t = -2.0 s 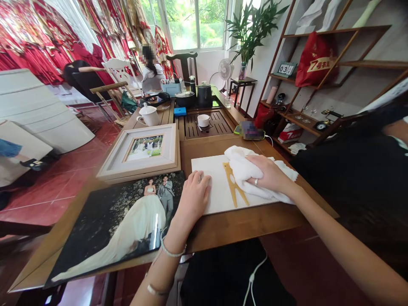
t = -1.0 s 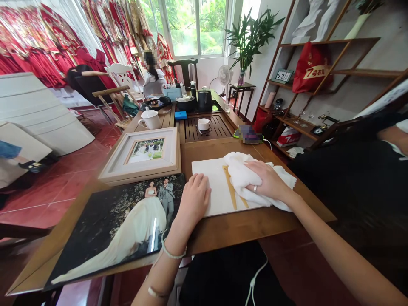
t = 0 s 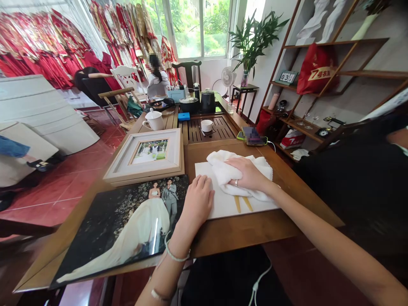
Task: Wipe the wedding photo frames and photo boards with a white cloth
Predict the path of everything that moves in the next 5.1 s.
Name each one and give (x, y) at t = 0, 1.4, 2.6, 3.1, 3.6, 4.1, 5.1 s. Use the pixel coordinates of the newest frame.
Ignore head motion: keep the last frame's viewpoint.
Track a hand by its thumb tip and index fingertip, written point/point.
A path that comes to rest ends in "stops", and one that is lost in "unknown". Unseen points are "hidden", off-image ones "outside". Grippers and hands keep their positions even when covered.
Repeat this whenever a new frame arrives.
white cloth: (235, 173) (247, 199) (231, 186) (218, 179) (262, 195) (255, 168) (254, 168)
left hand: (212, 190)/(212, 182) (209, 190)/(211, 183) (198, 191)/(209, 181) (195, 189)/(198, 173) (207, 186)/(211, 181) (208, 189)/(210, 186) (208, 189)/(210, 188)
right hand: (228, 181)/(222, 166) (246, 212)/(229, 194) (223, 191)/(216, 174) (204, 193)/(202, 178) (255, 198)/(241, 186) (243, 169)/(239, 156) (243, 168)/(240, 155)

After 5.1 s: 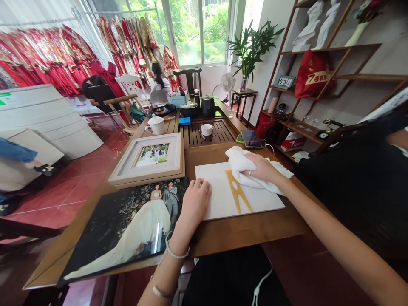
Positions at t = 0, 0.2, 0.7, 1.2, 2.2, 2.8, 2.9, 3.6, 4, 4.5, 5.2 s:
white cloth: (252, 170) (252, 170) (268, 199) (233, 172) (259, 178) (262, 199) (262, 202) (221, 175) (234, 194) (219, 183) (267, 188)
left hand: (208, 191)/(209, 190) (208, 191)/(209, 189) (208, 191)/(209, 189) (208, 191)/(209, 189) (204, 193)/(209, 189) (205, 192)/(210, 189) (205, 193)/(210, 189) (196, 191)/(202, 188) (194, 189)/(200, 185) (193, 181)/(197, 183) (214, 194)/(213, 183)
right hand: (242, 170)/(238, 157) (241, 171)/(238, 160) (261, 200)/(252, 185) (221, 175)/(218, 164) (247, 177)/(245, 166) (255, 205)/(243, 187) (258, 210)/(242, 192) (208, 182)/(203, 170) (230, 206)/(218, 190) (202, 194)/(199, 179) (256, 183)/(254, 173)

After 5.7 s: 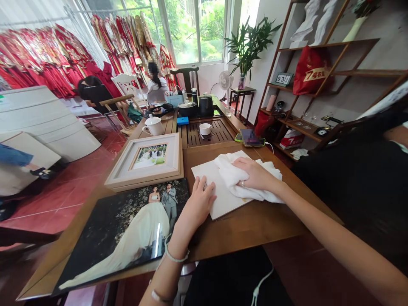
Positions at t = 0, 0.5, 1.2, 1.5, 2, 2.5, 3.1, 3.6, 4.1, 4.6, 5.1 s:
white cloth: (245, 177) (249, 179) (229, 176) (238, 194) (221, 178) (244, 204) (247, 169) (241, 199) (226, 183) (252, 201) (257, 171)
white wedding photo board with yellow stand: (222, 184) (227, 188) (232, 193) (230, 186) (233, 192) (231, 184) (234, 188) (232, 185) (238, 189) (231, 186) (235, 189)
left hand: (213, 195)/(216, 187) (213, 196)/(214, 191) (213, 197)/(214, 191) (211, 197)/(213, 186) (199, 191)/(203, 173) (208, 192)/(208, 177) (215, 194)/(208, 183) (200, 194)/(209, 184) (199, 193)/(211, 180) (209, 192)/(207, 180) (211, 193)/(209, 180)
right hand: (237, 180)/(230, 172) (239, 180)/(234, 169) (221, 184)/(214, 173) (232, 203)/(222, 189) (211, 185)/(198, 167) (239, 211)/(223, 196) (233, 167)/(229, 156) (230, 211)/(218, 192) (208, 189)/(204, 174) (246, 209)/(231, 191) (245, 171)/(242, 157)

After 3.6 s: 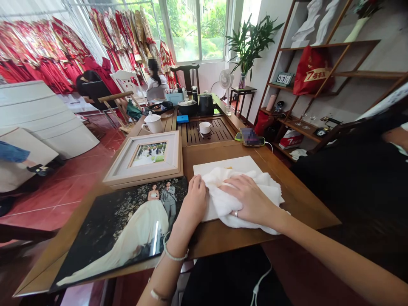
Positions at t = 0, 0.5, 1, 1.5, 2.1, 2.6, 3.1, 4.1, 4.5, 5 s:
white cloth: (240, 197) (225, 181) (251, 200) (256, 170) (257, 194) (236, 172) (238, 200) (278, 180) (265, 182) (275, 199)
white wedding photo board with yellow stand: (231, 184) (236, 187) (230, 185) (233, 187) (228, 186) (232, 192) (234, 190) (237, 186) (227, 183) (195, 165)
left hand: (199, 192)/(208, 182) (197, 191)/(209, 178) (208, 190)/(206, 178) stops
right hand: (228, 209)/(217, 190) (206, 188)/(203, 172) (244, 207)/(229, 189) (244, 170)/(241, 156) (248, 201)/(234, 186) (222, 177)/(215, 166) (228, 213)/(214, 195) (270, 169)/(268, 165) (255, 182)/(256, 161) (211, 202)/(208, 170)

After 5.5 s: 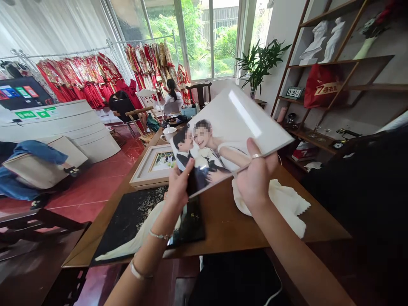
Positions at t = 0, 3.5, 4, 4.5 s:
white cloth: (280, 206) hidden (275, 180) (283, 203)
white wedding photo board with yellow stand: (228, 140) (164, 160) stops
black wedding photo board: (145, 221) (246, 195) (244, 197) (239, 199)
left hand: (197, 157)/(193, 157) (206, 191)/(207, 186) (206, 179)/(203, 185) (206, 180)/(206, 188)

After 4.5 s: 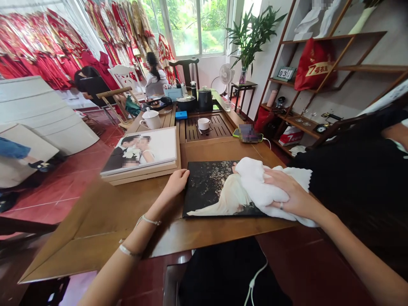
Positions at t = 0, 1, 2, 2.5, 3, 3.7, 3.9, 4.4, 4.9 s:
white cloth: (271, 189) (266, 193) (258, 190) (246, 162) (251, 183) (230, 188) (238, 179) (220, 169) (223, 174)
black wedding photo board: (228, 189) (229, 188) (225, 181) (228, 181) (226, 182) (230, 182) (229, 182) (233, 183) (232, 184)
left hand: (192, 171)/(193, 179) (200, 177)/(196, 167) (202, 177)/(196, 165) (201, 177)/(197, 166) (201, 177)/(197, 165) (200, 181)/(200, 168) (200, 177)/(197, 165) (196, 177)/(194, 161) (196, 175)/(193, 159)
right hand: (263, 197)/(258, 181) (263, 207)/(255, 194) (256, 199)/(243, 181) (233, 168)/(229, 153) (245, 192)/(233, 179) (237, 203)/(222, 195) (244, 190)/(230, 182) (209, 181)/(204, 168) (210, 184)/(204, 169)

